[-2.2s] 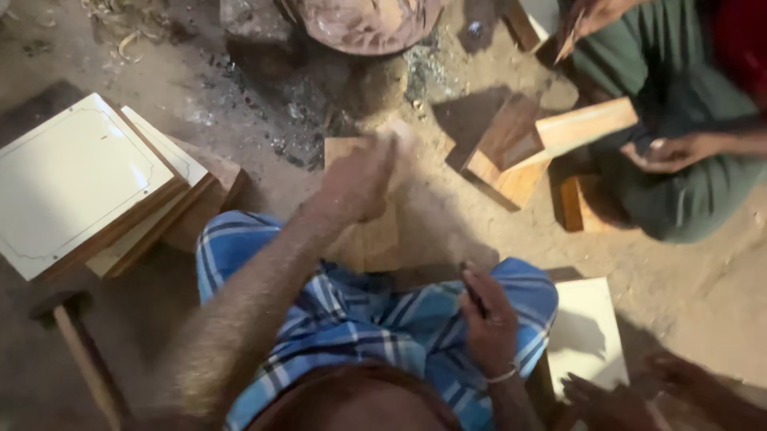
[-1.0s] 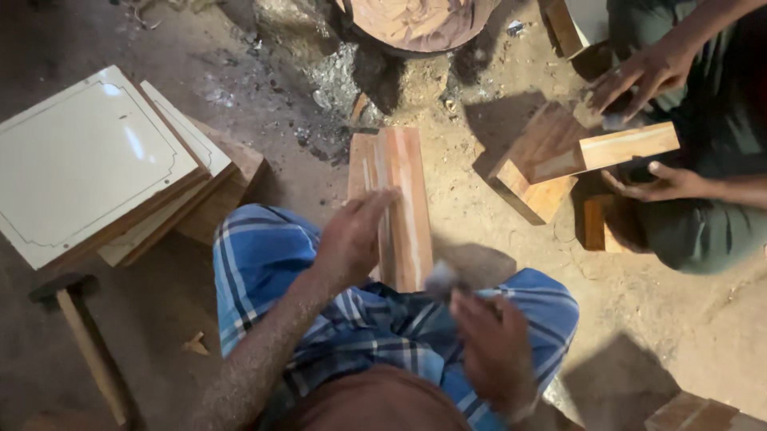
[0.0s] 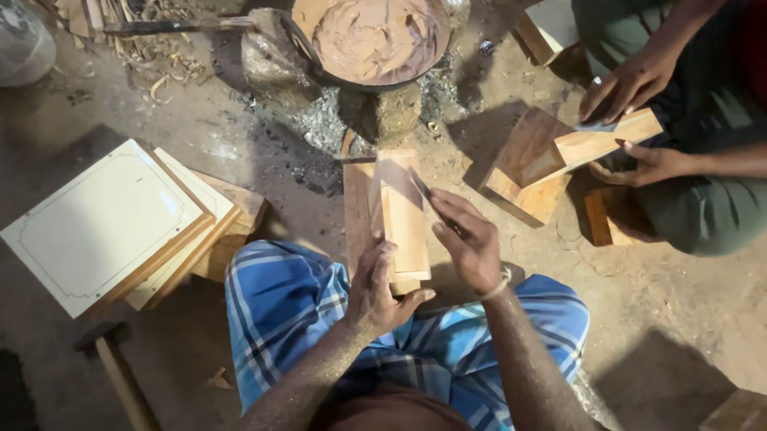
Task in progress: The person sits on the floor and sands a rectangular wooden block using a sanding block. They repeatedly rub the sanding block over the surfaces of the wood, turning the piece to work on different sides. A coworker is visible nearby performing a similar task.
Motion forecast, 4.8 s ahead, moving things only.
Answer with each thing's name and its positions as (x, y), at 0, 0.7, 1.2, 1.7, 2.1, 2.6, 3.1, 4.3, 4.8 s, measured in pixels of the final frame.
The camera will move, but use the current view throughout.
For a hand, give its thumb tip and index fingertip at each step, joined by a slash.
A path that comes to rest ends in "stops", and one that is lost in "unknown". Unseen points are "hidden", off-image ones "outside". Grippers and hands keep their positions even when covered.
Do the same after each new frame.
metal putty scraper with black handle: (425, 195) (452, 301) (495, 261) (436, 154) (427, 215) (430, 226) (467, 292) outside outside
wooden block with white laminate face: (400, 218) (405, 219) (394, 214) (407, 220) (411, 221) (401, 213) (399, 218) outside outside
left hand: (429, 294)/(391, 251) (407, 259)/(379, 210) (400, 247)/(431, 225) (381, 273)/(397, 237) (383, 283)/(400, 238) (406, 305)/(394, 233) (399, 292)/(391, 237) unknown
right hand: (436, 226)/(436, 200) (474, 337)/(452, 313) (495, 295)/(498, 262) (447, 191)/(431, 171) (469, 262)/(437, 229) (454, 257)/(446, 232) (489, 322)/(474, 295) outside outside

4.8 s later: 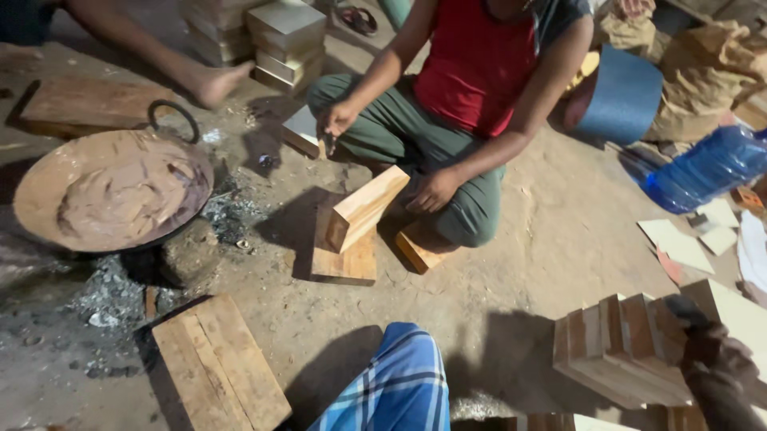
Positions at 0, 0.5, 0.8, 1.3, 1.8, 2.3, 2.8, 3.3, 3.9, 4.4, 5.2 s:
metal putty scraper with black handle: (688, 311) (597, 295) (525, 282) (319, 270) (144, 203) (232, 231) (226, 430) (233, 395) (265, 321) (235, 358) (346, 370)
striped wooden block with white laminate face: (729, 321) (539, 375) (343, 430) (212, 402) (171, 378) (216, 388) (222, 378) (217, 383) (216, 391) (217, 391) (199, 376)

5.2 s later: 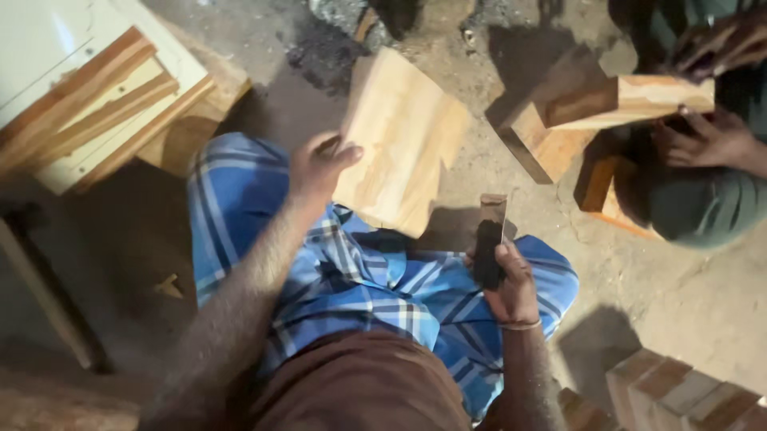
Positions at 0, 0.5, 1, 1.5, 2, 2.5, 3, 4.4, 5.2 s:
metal putty scraper with black handle: (490, 242) (462, 216) (373, 182) (413, 172) (456, 122) (350, 207) (471, 175) (462, 227) outside
left hand: (363, 156)/(354, 145) (345, 129)/(329, 127) (352, 135)/(343, 135) (352, 141)/(342, 139) (351, 142)/(330, 142) (354, 144)/(335, 143) (356, 137)/(344, 142) (332, 140)/(324, 141) (434, 189)/(422, 119)
right hand: (501, 247)/(486, 226) (461, 238)/(460, 212) (376, 226)/(376, 201) (422, 189)/(421, 167) (465, 151)/(464, 133) (353, 226)/(373, 205) (483, 194)/(488, 179) (484, 225)/(457, 218) outside

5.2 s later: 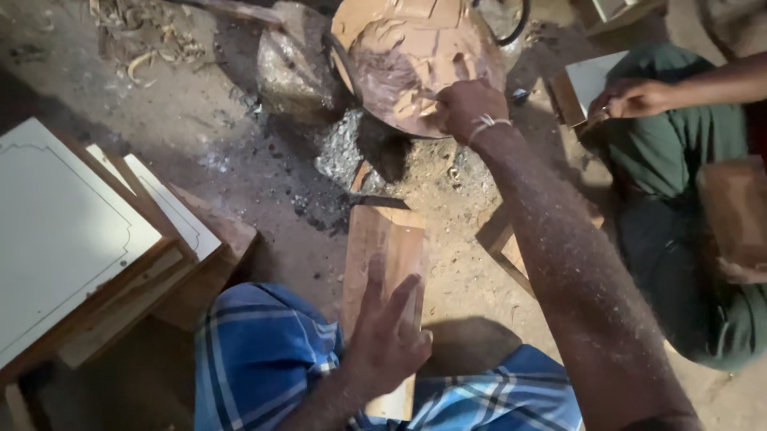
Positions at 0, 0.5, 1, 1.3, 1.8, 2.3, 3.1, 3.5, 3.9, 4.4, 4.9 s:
metal putty scraper with black handle: (431, 105) (498, 187) (439, 216) (440, 265) (474, 352) (454, 410) (429, 248) (434, 238) (478, 415) (488, 171) (466, 131)
striped wooden block with white laminate face: (398, 299) (410, 304) (412, 299) (410, 300) (412, 294) (405, 289) (415, 308) (414, 310) (414, 305) (415, 313) (428, 316)
left hand: (426, 335)/(409, 271) (416, 295)/(393, 264) (405, 284)/(388, 253) (400, 283)/(387, 252) (394, 282)/(382, 250) (436, 289)/(390, 242) (384, 334)/(395, 301) (376, 341)/(397, 305) (371, 327)/(393, 296) (431, 249)/(387, 191) (445, 400)/(445, 408)
right hand: (436, 114)/(437, 107) (499, 213)/(488, 196) (446, 251)/(444, 228) (463, 305)/(444, 281) (473, 390)/(471, 375) outside (449, 283)/(443, 258) (462, 278)/(445, 257) outside (506, 212)/(505, 188) (468, 135)/(464, 131)

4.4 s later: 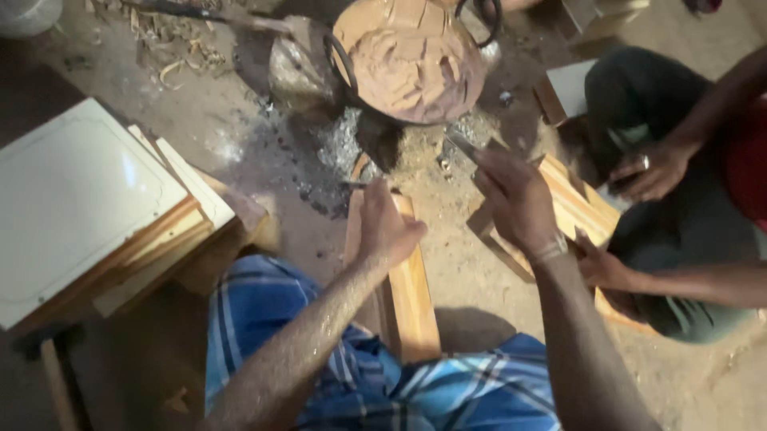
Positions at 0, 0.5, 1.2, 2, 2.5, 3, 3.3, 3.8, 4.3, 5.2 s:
metal putty scraper with black handle: (465, 147) (448, 119) (454, 213) (497, 376) (453, 266) (437, 238) (471, 371) (429, 271) (470, 375) (494, 338)
left hand: (421, 223)/(381, 172) (433, 356)/(432, 355) (421, 375)/(405, 283) (437, 286)/(455, 222) (399, 320)/(418, 291) (385, 337)/(400, 294) (385, 352)/(395, 299) (420, 322)/(411, 299) (437, 344)/(399, 308) (429, 330)/(409, 296)
right hand: (481, 182)/(481, 161) (449, 120)/(447, 120) (464, 250)/(460, 225) (496, 414)/(502, 384) (452, 283)/(452, 251) (468, 279)/(446, 255) (489, 416)/(474, 388) (448, 308)/(449, 287) (493, 423)/(474, 390) (536, 375)/(506, 352)

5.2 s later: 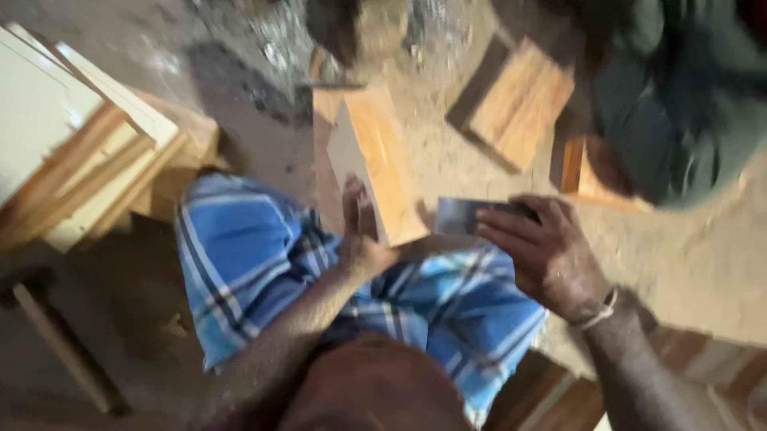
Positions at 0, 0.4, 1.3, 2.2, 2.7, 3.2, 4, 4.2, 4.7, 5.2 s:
metal putty scraper with black handle: (473, 217) (452, 33) (399, 118) (422, 249) (475, 216) (397, 93) (452, 258) (470, 250) (404, 117) (422, 127)
striped wooden block with white laminate face: (378, 165) (350, 159) (357, 165) (361, 154) (366, 161) (365, 167) (366, 174) (371, 170) (383, 147) (381, 147)
left hand: (410, 224)/(384, 190) (373, 148)/(298, 92) (360, 183)/(319, 142) (371, 160)/(324, 117) (374, 180)/(395, 168) (328, 185)/(339, 141) (379, 106)/(330, 44) (390, 123)/(344, 55) (406, 235)/(367, 180) (393, 240)/(366, 182)
right hand: (516, 246)/(486, 227) (472, 71)/(465, 41) (401, 140)/(398, 109) (441, 283)/(428, 265) (471, 246)/(479, 212) (405, 126)/(397, 103) (457, 295)/(456, 278) (470, 288)/(475, 268) (424, 158)/(424, 130) (446, 170)/(433, 148)

